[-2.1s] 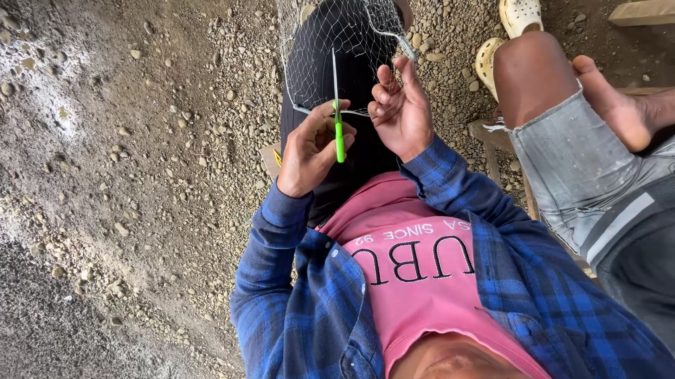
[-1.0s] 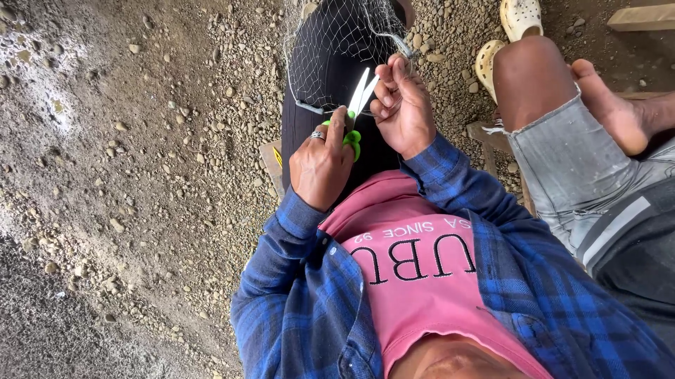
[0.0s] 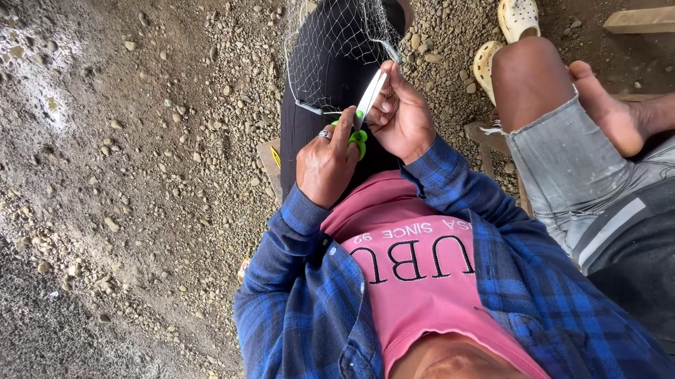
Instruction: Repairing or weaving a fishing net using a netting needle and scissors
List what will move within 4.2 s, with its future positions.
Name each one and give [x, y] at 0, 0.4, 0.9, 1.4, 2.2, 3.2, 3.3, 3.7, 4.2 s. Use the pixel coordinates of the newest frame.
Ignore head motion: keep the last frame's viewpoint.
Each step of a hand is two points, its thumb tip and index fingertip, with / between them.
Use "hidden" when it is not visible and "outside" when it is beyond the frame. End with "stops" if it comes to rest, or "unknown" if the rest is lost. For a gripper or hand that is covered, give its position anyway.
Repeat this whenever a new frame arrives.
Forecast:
green-handled scissors: [360, 115] [356, 117] [354, 183] [339, 198] stops
white mesh fishing net: [337, 51] [337, 52] [343, 51] [338, 48] [336, 61] [335, 68] [335, 69] [336, 67] [329, 69]
left hand: [345, 143]/[350, 108] [346, 145]/[349, 111] [342, 196]/[337, 195] [333, 111]/[345, 94] [257, 117]/[261, 121] [291, 124]/[272, 103] [290, 123]/[298, 114] [298, 125]/[316, 98] [306, 130]/[331, 105]
right hand: [394, 67]/[387, 70] [394, 65]/[389, 74] [414, 52]/[412, 55] [403, 60]/[398, 58] [405, 64]/[400, 59] [427, 44]/[420, 44] [426, 43]/[421, 45] [425, 41]/[422, 40] [389, 51]/[386, 49]

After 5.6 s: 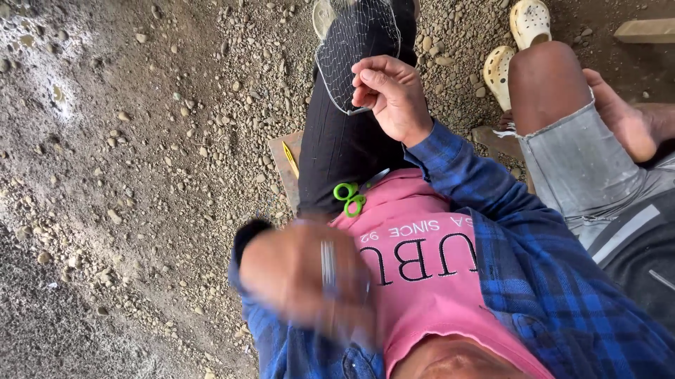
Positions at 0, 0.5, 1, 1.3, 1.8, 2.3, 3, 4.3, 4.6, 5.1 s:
white mesh fishing net: [355, 47] [364, 32] [358, 39] [345, 48] [340, 31] [346, 30] [344, 35] [343, 40] [341, 37] [339, 31]
yellow netting needle: [291, 160] [291, 160] [291, 160] [291, 160] [285, 148] [293, 90] [299, 98] [409, 134] [422, 140] [438, 152]
right hand: [363, 75]/[356, 69] [360, 70]/[353, 50] [362, 74]/[357, 50] [366, 75]/[360, 50] [358, 70]/[353, 42] [353, 65]/[340, 48] [343, 87]/[332, 55] [338, 79]/[336, 70] [335, 83]/[338, 67] [343, 72]/[335, 54]

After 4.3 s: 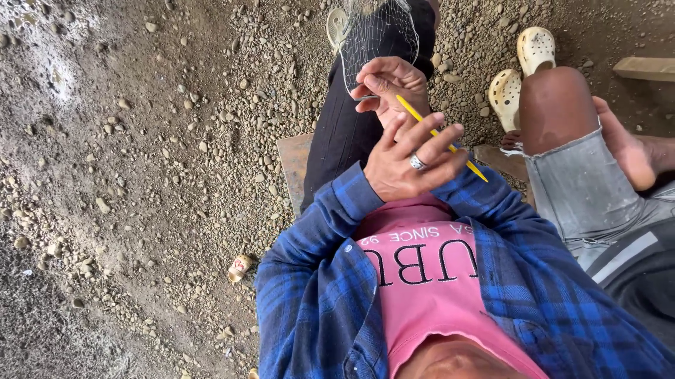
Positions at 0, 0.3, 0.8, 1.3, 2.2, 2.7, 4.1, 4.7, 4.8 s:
white mesh fishing net: [378, 40] [377, 36] [377, 30] [380, 30] [384, 38] [384, 41] [386, 40] [390, 47] [390, 46]
yellow netting needle: [441, 138] [454, 145] [473, 157] [475, 159] [486, 196] [500, 205] [511, 223] [364, 107] [354, 116]
left hand: [454, 156]/[466, 155] [465, 164]/[477, 162] [479, 164]/[498, 169] [480, 166]/[503, 171] [493, 201]/[509, 209] [490, 217]/[519, 211] [512, 221]/[534, 227] [345, 124]/[359, 102] [336, 128]/[350, 111]
right hand: [368, 78]/[367, 69] [365, 82]/[369, 66] [376, 71]/[369, 53] [389, 61]/[377, 60] [397, 86]/[390, 86] [390, 90]/[383, 91] [395, 85]/[391, 84] [386, 100]/[379, 101] [385, 99]/[378, 99]

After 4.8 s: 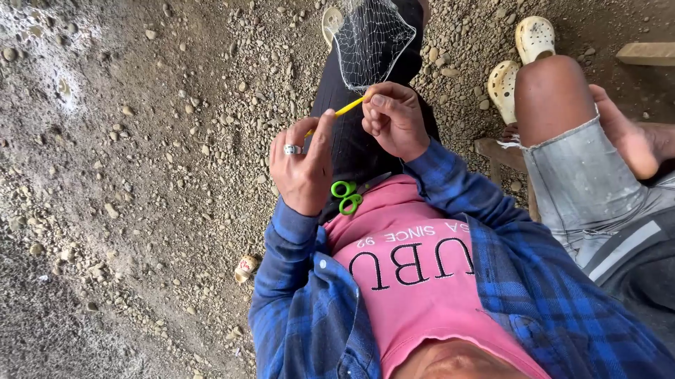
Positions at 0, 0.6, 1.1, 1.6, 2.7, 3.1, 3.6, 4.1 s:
white mesh fishing net: [373, 44] [367, 44] [360, 39] [359, 42] [357, 51] [360, 57] [361, 49] [355, 49]
yellow netting needle: [329, 118] [330, 113] [341, 102] [319, 107] [331, 178] [346, 177] [339, 115] [323, 119]
left hand: [320, 129]/[332, 112] [318, 130]/[329, 113] [341, 107]/[345, 85] [319, 118]/[328, 97] [327, 189]/[329, 164] [339, 183]/[348, 162] [330, 127]/[340, 109] [311, 130]/[320, 113]
right hand: [372, 98]/[365, 98] [364, 101]/[360, 99] [346, 105]/[346, 99] [355, 94]/[351, 96] [357, 102]/[353, 104] [363, 107]/[358, 106] [373, 95]/[368, 94] [349, 97]/[347, 95]

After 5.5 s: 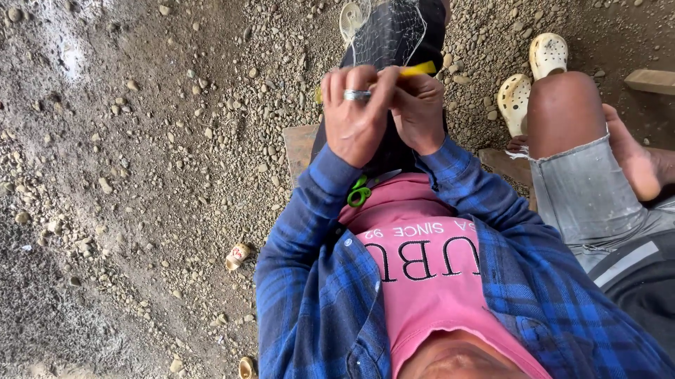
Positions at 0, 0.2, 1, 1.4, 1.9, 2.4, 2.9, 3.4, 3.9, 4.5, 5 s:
white mesh fishing net: [386, 36] [388, 40] [395, 33] [398, 33] [397, 40] [397, 40] [396, 40] [396, 38] [400, 44] [398, 43] [406, 38]
yellow netting needle: [380, 81] [468, 132] [502, 174] [507, 194] [525, 207] [529, 215] [530, 215] [531, 212] [359, 117] [345, 113] [378, 95]
left hand: [387, 90]/[399, 72] [480, 154]/[488, 149] [510, 178]/[527, 181] [517, 192]/[531, 201] [528, 203]/[548, 215] [532, 210]/[551, 223] [523, 210]/[550, 223] [520, 208]/[553, 216] [344, 126]/[361, 108] [343, 117]/[364, 103] [378, 102]/[403, 90]
right hand: [390, 92]/[390, 80] [384, 85]/[383, 71] [411, 69]/[407, 67] [406, 82]/[400, 84] [398, 86]/[393, 88] [397, 86]/[394, 88] [398, 85]/[394, 87] [402, 82]/[396, 83] [394, 103]/[390, 102] [395, 100]/[390, 98] [405, 92]/[403, 88]

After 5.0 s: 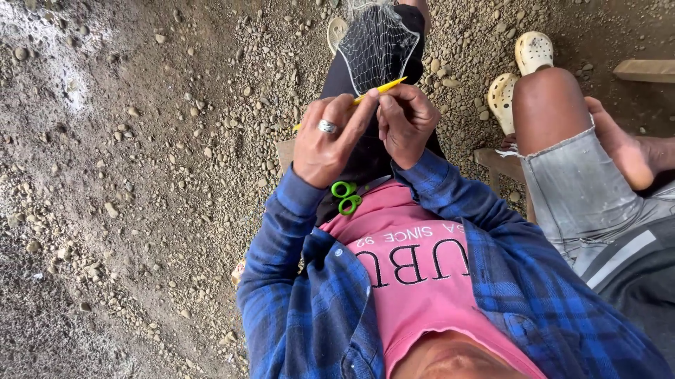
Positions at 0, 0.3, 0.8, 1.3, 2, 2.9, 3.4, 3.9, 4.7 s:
white mesh fishing net: [378, 46] [372, 40] [373, 41] [370, 48] [371, 56] [373, 59] [369, 54] [365, 45] [368, 57]
yellow netting needle: [353, 102] [376, 93] [351, 84] [354, 134] [343, 186] [350, 124] [355, 113] [357, 94] [360, 162]
left hand: [355, 109]/[375, 96] [382, 97]/[384, 78] [349, 98]/[360, 74] [379, 138]/[398, 127] [341, 189]/[342, 165] [345, 134]/[356, 114] [346, 127]/[352, 107] [358, 95]/[363, 82] [389, 171]/[399, 161]
right hand: [382, 97]/[381, 93] [381, 101]/[373, 115] [372, 94]/[371, 95] [371, 98]/[371, 101] [372, 110]/[372, 110] [381, 110]/[380, 108] [373, 108]/[374, 104] [367, 103]/[364, 102] [372, 113]/[372, 113]

